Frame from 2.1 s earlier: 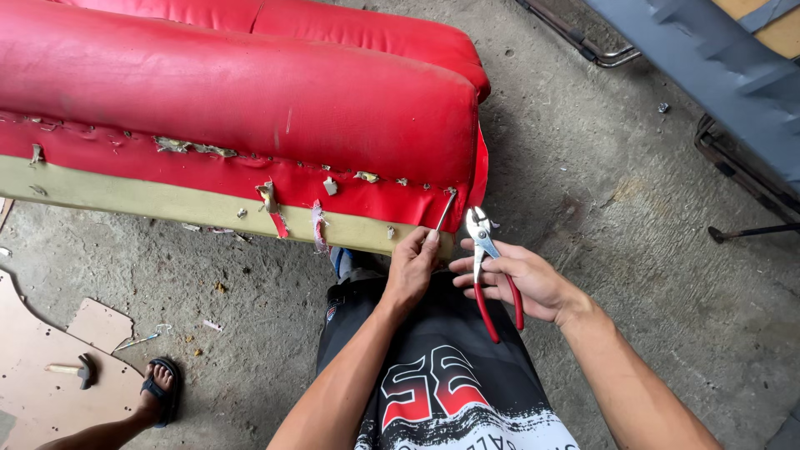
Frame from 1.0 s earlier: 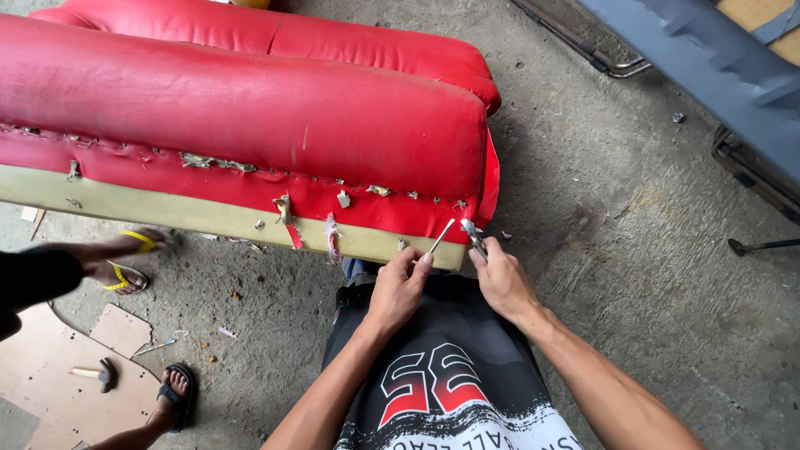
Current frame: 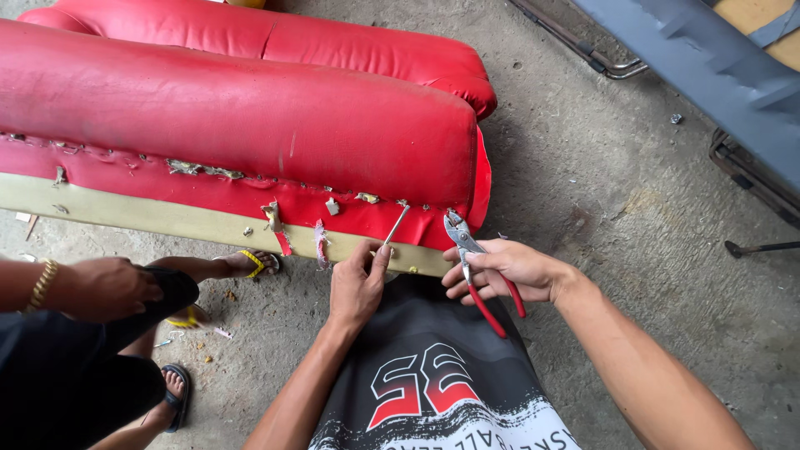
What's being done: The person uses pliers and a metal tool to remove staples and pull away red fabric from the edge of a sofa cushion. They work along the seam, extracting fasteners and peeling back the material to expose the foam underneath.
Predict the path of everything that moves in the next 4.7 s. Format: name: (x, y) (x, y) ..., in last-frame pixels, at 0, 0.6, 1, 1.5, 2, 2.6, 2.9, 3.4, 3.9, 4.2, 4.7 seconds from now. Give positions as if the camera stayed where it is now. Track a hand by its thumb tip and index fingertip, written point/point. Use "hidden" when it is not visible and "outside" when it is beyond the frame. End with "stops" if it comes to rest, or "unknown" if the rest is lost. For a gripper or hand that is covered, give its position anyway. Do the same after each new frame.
red-handled pliers: (472, 257) (464, 248) (500, 255) (492, 261) (502, 255) (494, 270) (496, 262) (489, 252) (467, 270) (468, 265) (482, 257)
screwdriver-like metal tool with gray knob: (389, 238) (408, 238) (421, 241) (422, 242) (431, 256) (424, 255) (427, 252) (430, 245) (421, 259) stops
left hand: (387, 246)/(384, 250) (404, 247)/(398, 248) (417, 249)/(414, 249) (420, 249)/(416, 255) (430, 269)/(435, 275) (420, 269)/(421, 266) (424, 267)/(424, 265) (429, 261)/(430, 260) (421, 276)/(435, 284) (423, 276)/(438, 289) (429, 267)/(439, 287)
right hand: (467, 253)/(448, 257) (455, 249)/(464, 245) (491, 256)/(483, 249) (483, 263)/(475, 258) (492, 257)/(483, 253) (484, 273)/(477, 269) (490, 269)/(481, 264) (480, 251)/(472, 246) (457, 271)/(451, 266) (458, 266)/(452, 260) (473, 256)/(465, 250)

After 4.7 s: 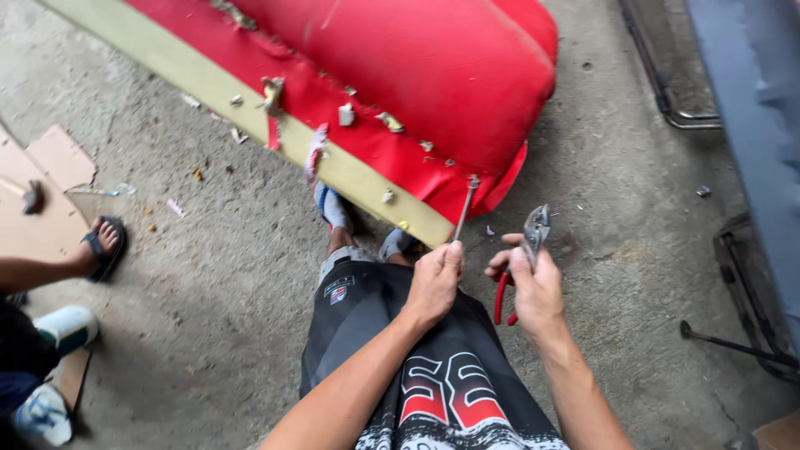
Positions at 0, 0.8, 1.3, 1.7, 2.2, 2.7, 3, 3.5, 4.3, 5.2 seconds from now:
red-handled pliers: (526, 256) (502, 264) (497, 260) (495, 266) (490, 267) (492, 273) (498, 273) (496, 263) (484, 247) (467, 254)
screwdriver-like metal tool with gray knob: (459, 229) (449, 223) (446, 224) (440, 237) (438, 238) (442, 237) (443, 232) (443, 230) (333, 233) (368, 221)
left hand: (458, 243)/(457, 271) (444, 239)/(438, 268) (441, 243)/(441, 263) (438, 264)/(450, 279) (432, 266)/(435, 294) (436, 266)/(433, 293) (433, 264)/(430, 292) (439, 255)/(439, 284) (332, 259)/(340, 291) (357, 252)/(349, 285)
right hand: (517, 251)/(508, 240) (492, 259)/(481, 249) (487, 256)/(477, 244) (485, 260)/(476, 249) (479, 262)/(470, 250) (481, 268)/(472, 257) (487, 267)/(477, 255) (485, 257)/(474, 245) (477, 235)/(458, 238) (457, 254)/(438, 240)

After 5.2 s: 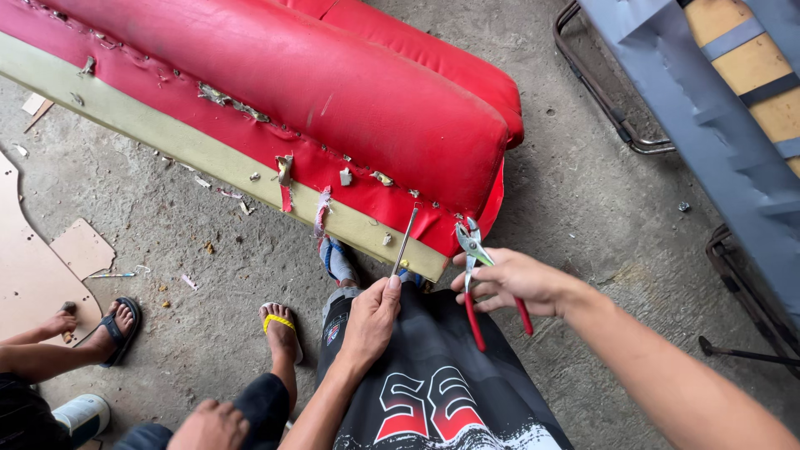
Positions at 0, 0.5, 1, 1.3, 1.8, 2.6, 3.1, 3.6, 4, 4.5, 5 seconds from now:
red-handled pliers: (484, 270) (484, 265) (489, 270) (529, 298) (492, 304) (519, 313) (516, 306) (456, 311) (416, 319) (501, 149) (486, 42)
screwdriver-like metal tool with gray knob: (401, 252) (411, 257) (431, 253) (431, 250) (419, 257) (257, 191) (286, 171) (415, 155) (401, 164) (421, 157) (427, 146)
left hand: (396, 278)/(392, 307) (404, 282)/(397, 311) (419, 275)/(409, 295) (418, 272)/(411, 290) (413, 283)/(417, 310) (220, 187)/(216, 193) (284, 148)/(264, 133) (435, 128)/(428, 110) (418, 157)/(424, 118) (437, 155)/(442, 124) (456, 138)/(446, 130)
right hand: (476, 270)/(459, 263) (465, 257)/(467, 274) (481, 277)/(471, 264) (521, 287)/(514, 274) (483, 301)/(475, 287) (512, 308)/(502, 295) (508, 301)/(501, 286) (447, 304)/(447, 288) (409, 306)/(407, 295) (470, 168)/(535, 107) (491, 64)/(498, 14)

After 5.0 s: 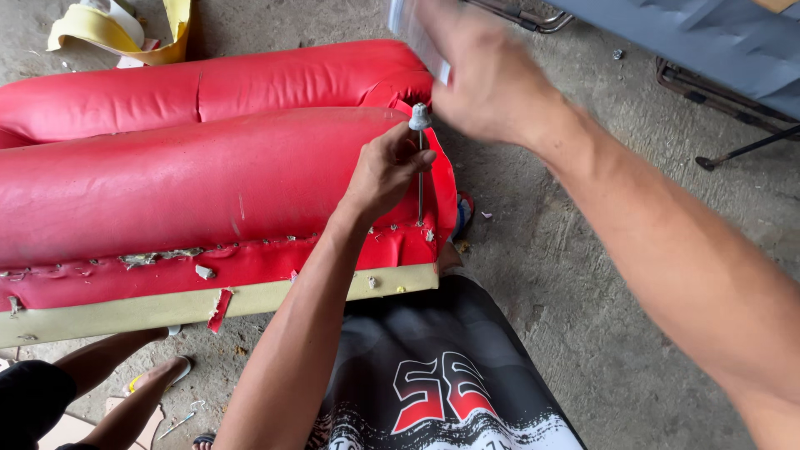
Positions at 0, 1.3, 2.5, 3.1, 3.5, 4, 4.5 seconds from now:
red-handled pliers: (428, 53) hidden (456, 89) (455, 108) (473, 117) (491, 123) (493, 77)
left hand: (442, 146)/(427, 143) (437, 126)/(428, 129) (433, 134)/(425, 136) (434, 140)/(419, 127) (441, 124)/(409, 86) (443, 61)/(452, 72) (391, 105)/(369, 91)

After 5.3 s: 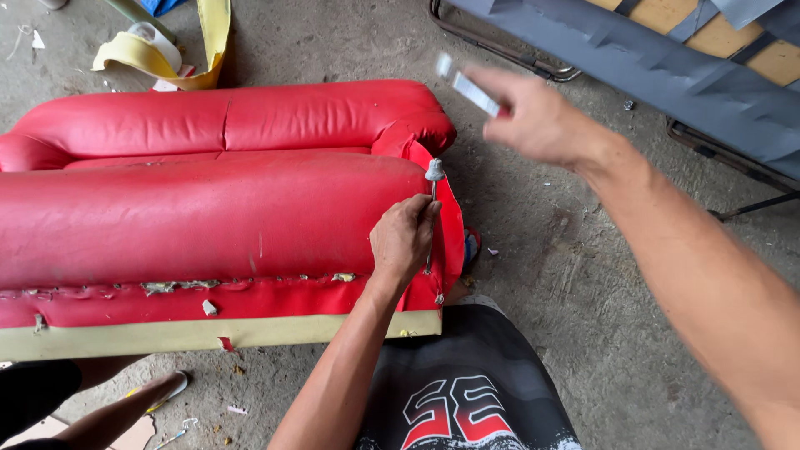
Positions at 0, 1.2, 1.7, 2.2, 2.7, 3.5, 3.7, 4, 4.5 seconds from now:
red-handled pliers: (490, 105) (463, 129) (471, 76) (462, 142) (464, 159) (513, 57) (450, 149) (459, 151) (473, 78)
right hand: (490, 137)/(469, 79) (479, 119)/(453, 87) (465, 108)/(438, 72) (472, 162)/(427, 118) (453, 168)/(437, 142) (457, 136)/(456, 76) (437, 145)/(424, 95) (450, 141)/(432, 97) (456, 134)/(432, 108)

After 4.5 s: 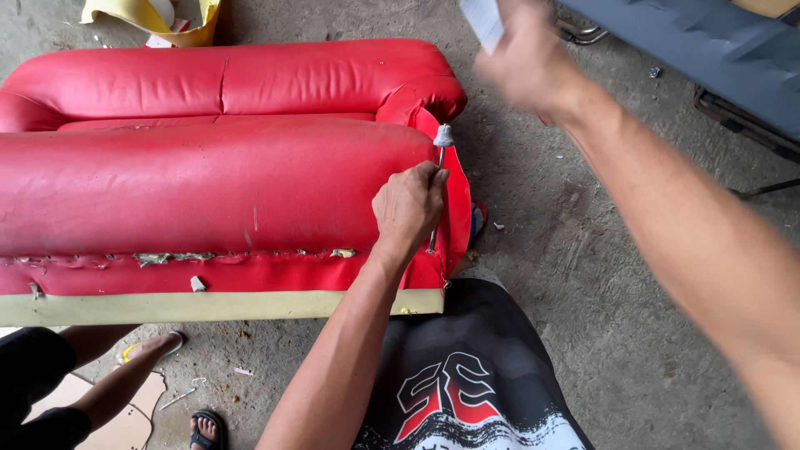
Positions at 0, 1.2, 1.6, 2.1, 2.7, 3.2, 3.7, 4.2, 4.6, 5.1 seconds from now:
red-handled pliers: (490, 30) (493, 34) (492, 92) (489, 127) (512, 68) (483, 112) (493, 96) (516, 84) (526, 81) (497, 119)
left hand: (445, 171)/(437, 178) (446, 172)/(438, 180) (444, 177)/(435, 178) (445, 190)/(439, 185) (449, 188)/(442, 184) stops
right hand: (467, 98)/(442, 66) (467, 67)/outside (470, 90)/(467, 55) (479, 150)/(469, 123) (487, 83)/(487, 86) (482, 110)/(485, 110) (481, 105)/(483, 112) (490, 91)/(494, 104) (519, 58)/(511, 75) (485, 113)/(488, 122)

